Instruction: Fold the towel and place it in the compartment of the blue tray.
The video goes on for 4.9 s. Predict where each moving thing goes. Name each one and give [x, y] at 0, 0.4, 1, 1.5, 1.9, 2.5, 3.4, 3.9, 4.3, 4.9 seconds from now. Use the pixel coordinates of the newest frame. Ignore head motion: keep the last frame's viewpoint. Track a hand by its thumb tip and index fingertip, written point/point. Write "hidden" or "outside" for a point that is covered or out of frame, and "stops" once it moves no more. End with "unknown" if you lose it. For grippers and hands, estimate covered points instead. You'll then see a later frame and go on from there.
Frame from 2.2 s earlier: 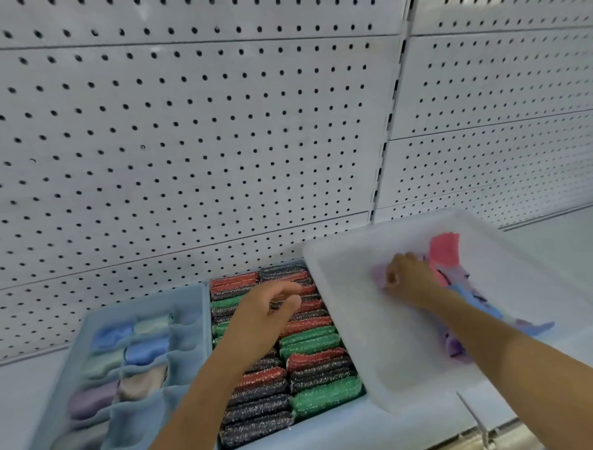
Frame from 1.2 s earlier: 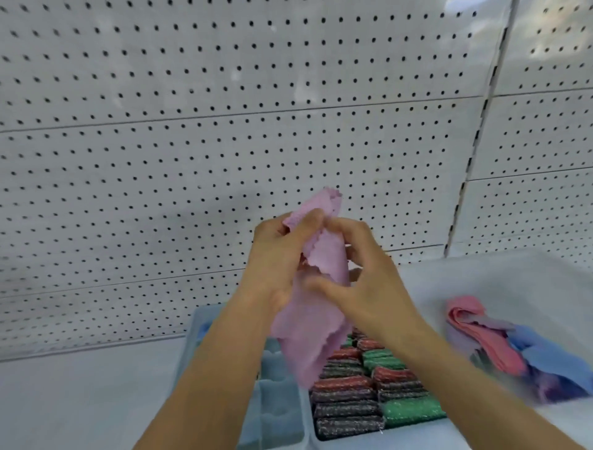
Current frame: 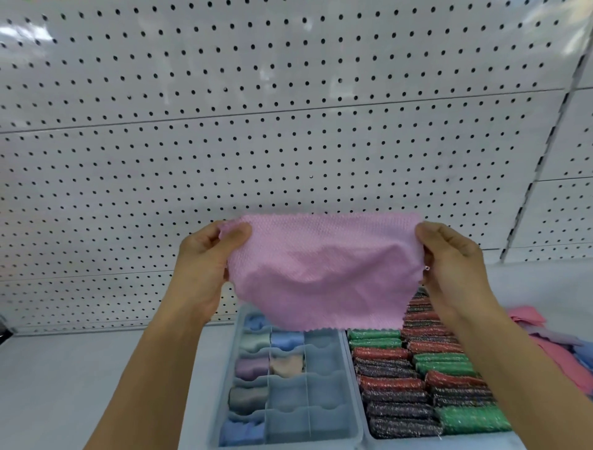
light pink towel: [326, 271] [341, 302] [353, 334] [325, 303] [369, 280] [349, 276] [338, 262] [336, 274] [346, 269] [346, 249]
left hand: [246, 230]/[250, 227] [248, 230]/[253, 228] [334, 233]/[340, 233] [338, 228]/[347, 234] [355, 270]/[346, 259] [280, 264]/[269, 259] [262, 256]/[265, 250] [271, 258]/[267, 264] [336, 229]/[341, 247] [339, 277]/[344, 266]
right hand: [416, 227]/[410, 237] [425, 223]/[417, 231] [349, 241]/[338, 238] [338, 249]/[342, 206] [335, 208]/[374, 214] [413, 199]/[422, 190] [409, 239]/[406, 233] [398, 248]/[404, 251] [344, 225]/[344, 238] [352, 221]/[346, 220]

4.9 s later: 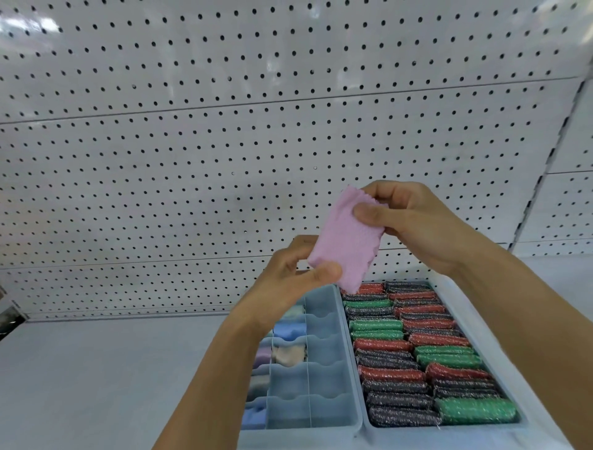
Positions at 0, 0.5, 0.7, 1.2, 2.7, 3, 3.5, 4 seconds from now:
light pink towel: [348, 239] [350, 236] [351, 268] [343, 254] [257, 311] [264, 357] [267, 380] [270, 384]
left hand: [341, 267]/[346, 256] [332, 254]/[313, 254] [359, 263]/[346, 249] [328, 243]/[330, 235] [267, 322]/[272, 293] [269, 371]/[277, 344] [244, 368]/[252, 335] [252, 363]/[251, 338]
right hand: [355, 212]/[349, 210] [357, 208]/[353, 203] [343, 229]/[335, 219] [353, 250]/[342, 235] [292, 319]/[287, 293] [289, 370]/[283, 354] [294, 372]/[289, 365] [299, 379]/[289, 372]

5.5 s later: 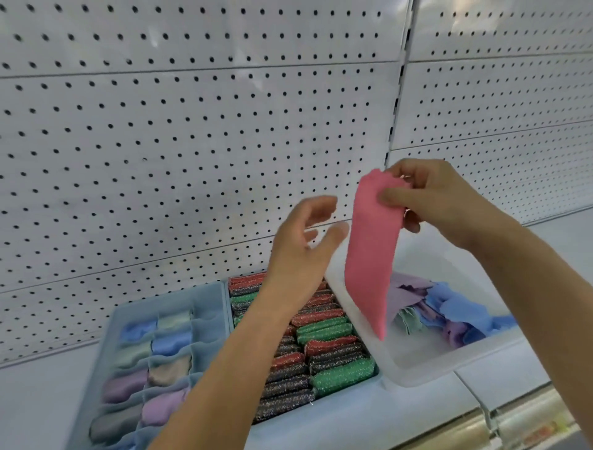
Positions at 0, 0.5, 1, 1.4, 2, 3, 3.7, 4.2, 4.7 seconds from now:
coral red towel: [372, 249] [272, 257] [253, 263] [238, 301] [239, 300] [215, 304] [199, 307] [170, 317] [141, 404]
left hand: [347, 224]/[342, 201] [258, 205]/[273, 207] [246, 276]/[262, 280] [223, 273]/[244, 278] [225, 278]/[246, 282] [191, 282]/[198, 280] [179, 307]/[180, 288] [140, 324]/[160, 311] [123, 425]/[128, 395]
right hand: [384, 197]/[381, 191] [287, 183]/[287, 165] [237, 178]/[245, 174] [217, 248]/[216, 240] [241, 319]/[221, 306] [225, 287]/[208, 276] [213, 276]/[201, 274] [183, 319]/[164, 314] [141, 416]/[137, 389]

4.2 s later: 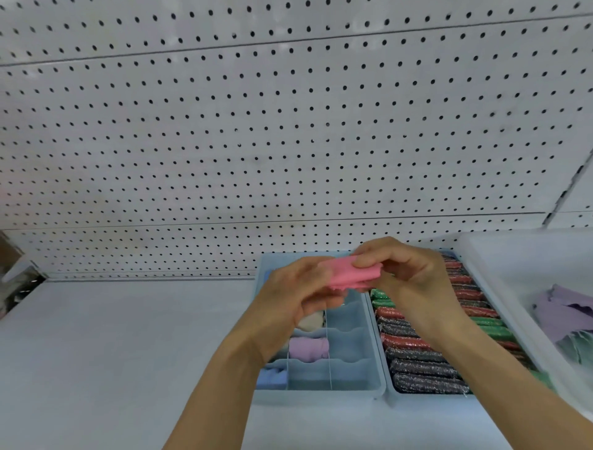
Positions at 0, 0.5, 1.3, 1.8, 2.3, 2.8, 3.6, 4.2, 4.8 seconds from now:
coral red towel: [351, 273] [303, 339] [297, 380] [310, 379] stops
lavender towel: [562, 313] [562, 313] [562, 313] [562, 313] [553, 315] [577, 304] [513, 261] [403, 240] [463, 297]
left hand: [337, 272]/[343, 265] [294, 352]/[304, 329] [253, 359]/[275, 327] [298, 333]/[307, 314] [498, 337]/[501, 310] [551, 338]/[544, 306] [481, 222]/[502, 219] [397, 186]/[393, 187] [375, 260]/[373, 261]
right hand: [363, 277]/[358, 268] [310, 349]/[305, 327] [303, 361]/[305, 362] [347, 334]/[334, 330] [591, 324]/[579, 309] [568, 274]/[576, 288] [568, 160]/[586, 169] [518, 173]/[532, 185] [518, 190]/[515, 205]

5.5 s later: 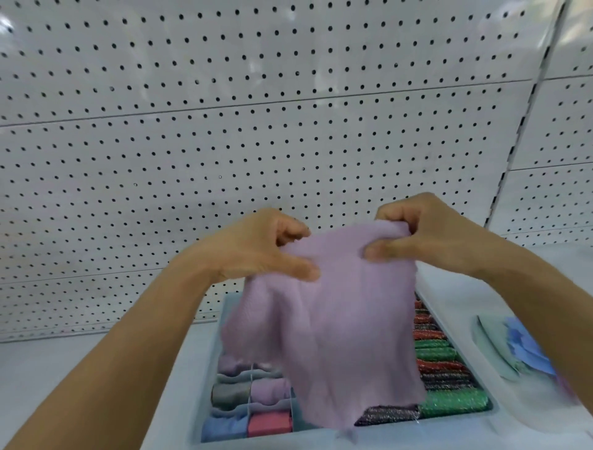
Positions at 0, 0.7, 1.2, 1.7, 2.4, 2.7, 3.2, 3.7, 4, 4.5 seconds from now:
lavender towel: [338, 320] [328, 277] [328, 302] [323, 281] [356, 212] [379, 198] [354, 207] [356, 216] [381, 218] [340, 247]
left hand: [322, 276]/[296, 267] [271, 226]/[271, 225] [328, 222]/[326, 214] [326, 217]/[328, 193] [312, 288]/[310, 296] [315, 274]/[330, 297] [371, 284]/[377, 291] [295, 280]/[314, 277] [272, 268]/[285, 274] [336, 177]/[335, 202]
right hand: [363, 256]/[404, 246] [384, 212]/[390, 212] [329, 221]/[326, 222] [332, 221]/[331, 191] [361, 126]/[369, 139] [371, 107]/[378, 126] [369, 111]/[380, 136] [381, 110]/[392, 97] [385, 133]/[394, 97] [384, 152]/[375, 151]

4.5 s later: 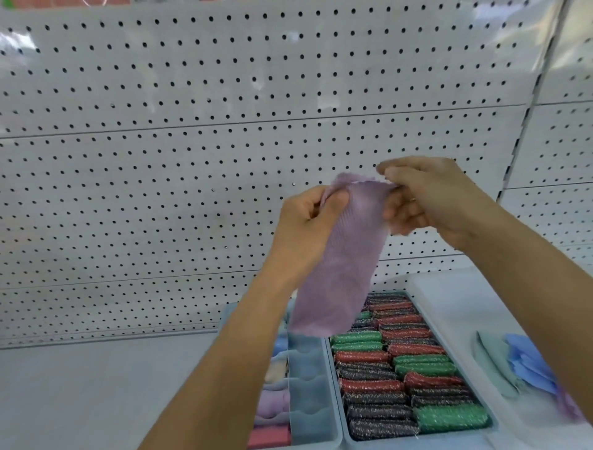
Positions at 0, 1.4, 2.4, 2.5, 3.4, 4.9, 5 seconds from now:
lavender towel: [343, 260] [349, 265] [331, 255] [337, 261] [355, 241] [336, 281] [336, 282]
left hand: [339, 193]/[338, 216] [302, 189]/[306, 198] [329, 211]/[331, 200] [336, 214]/[336, 201] [354, 253]/[346, 269] [338, 261]/[336, 266] [334, 262]/[333, 268]
right hand: [385, 170]/[376, 169] [397, 186]/[396, 196] [360, 196]/[364, 169] [344, 213]/[354, 173] [350, 181]/[355, 175] [349, 270]/[328, 281] [339, 280]/[335, 279]

